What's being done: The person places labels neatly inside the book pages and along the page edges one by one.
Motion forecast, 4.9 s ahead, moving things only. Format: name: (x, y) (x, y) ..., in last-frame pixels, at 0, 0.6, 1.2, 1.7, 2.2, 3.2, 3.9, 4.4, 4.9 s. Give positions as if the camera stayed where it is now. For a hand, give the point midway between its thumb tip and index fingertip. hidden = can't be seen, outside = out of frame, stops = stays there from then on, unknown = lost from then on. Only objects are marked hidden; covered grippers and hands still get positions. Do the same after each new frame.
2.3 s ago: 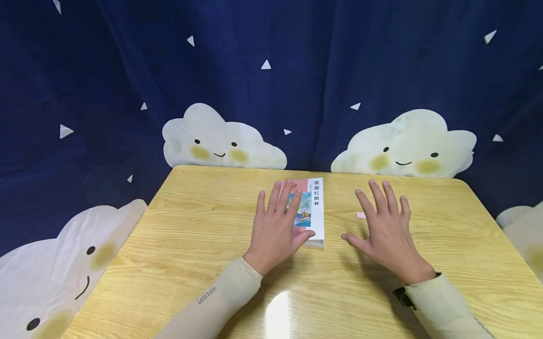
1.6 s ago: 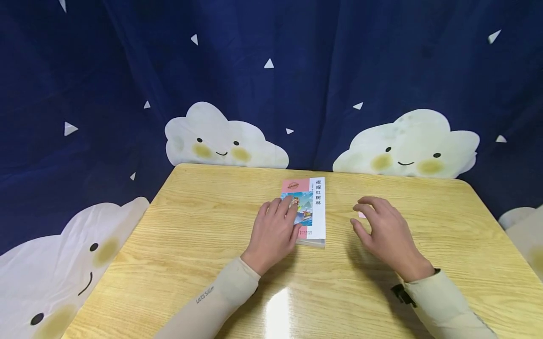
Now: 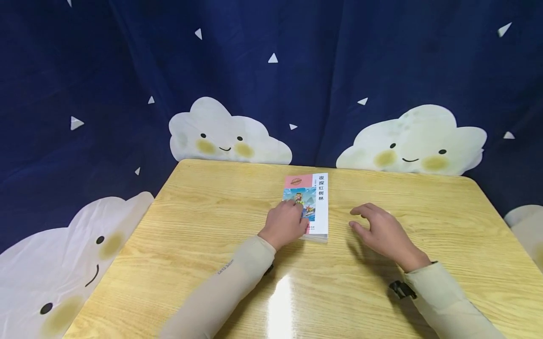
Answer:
left hand: (304, 217) (317, 216) (320, 221) (320, 222) (319, 219) (320, 226) (321, 225) (320, 223) (317, 219)
right hand: (352, 218) (353, 220) (353, 222) (356, 224) stops

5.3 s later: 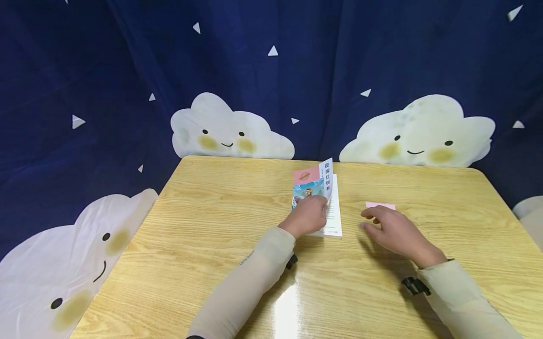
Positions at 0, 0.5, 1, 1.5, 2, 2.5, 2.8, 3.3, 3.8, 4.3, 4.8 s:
paperback book with pink illustrated cover: (316, 195) (328, 202) (330, 204) (316, 201) (310, 200) (309, 200) stops
left hand: (326, 210) (329, 208) (319, 203) (292, 201) (271, 208) (288, 197) (303, 206) (302, 208) (301, 209) (301, 212) (300, 214)
right hand: (364, 220) (361, 219) (349, 212) (327, 205) (308, 207) (304, 206) (310, 207) (316, 212) (319, 214) unknown

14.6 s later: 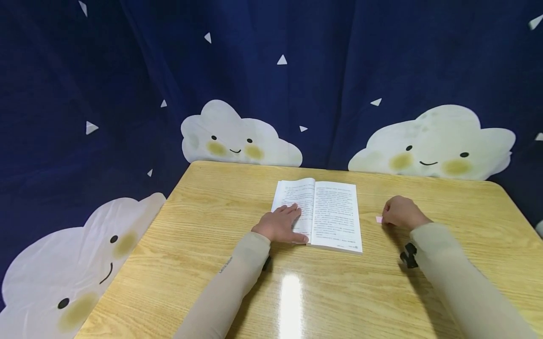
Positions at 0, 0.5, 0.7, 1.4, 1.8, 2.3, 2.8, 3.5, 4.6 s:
pink sticky label: (379, 219) (379, 220) (379, 219) (381, 218) (382, 217) (382, 217) (381, 217) (381, 215) (376, 205)
right hand: (388, 220) (388, 220) (391, 219) (389, 220) (389, 219) (389, 219) (388, 220) (387, 218) (380, 206)

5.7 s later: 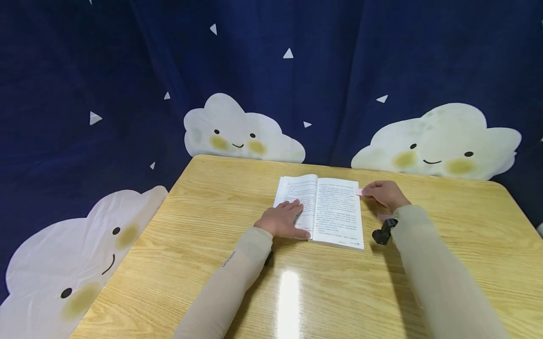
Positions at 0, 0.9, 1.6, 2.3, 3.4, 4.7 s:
right hand: (365, 193) (361, 191) (362, 193) (371, 184) (365, 194) (387, 192)

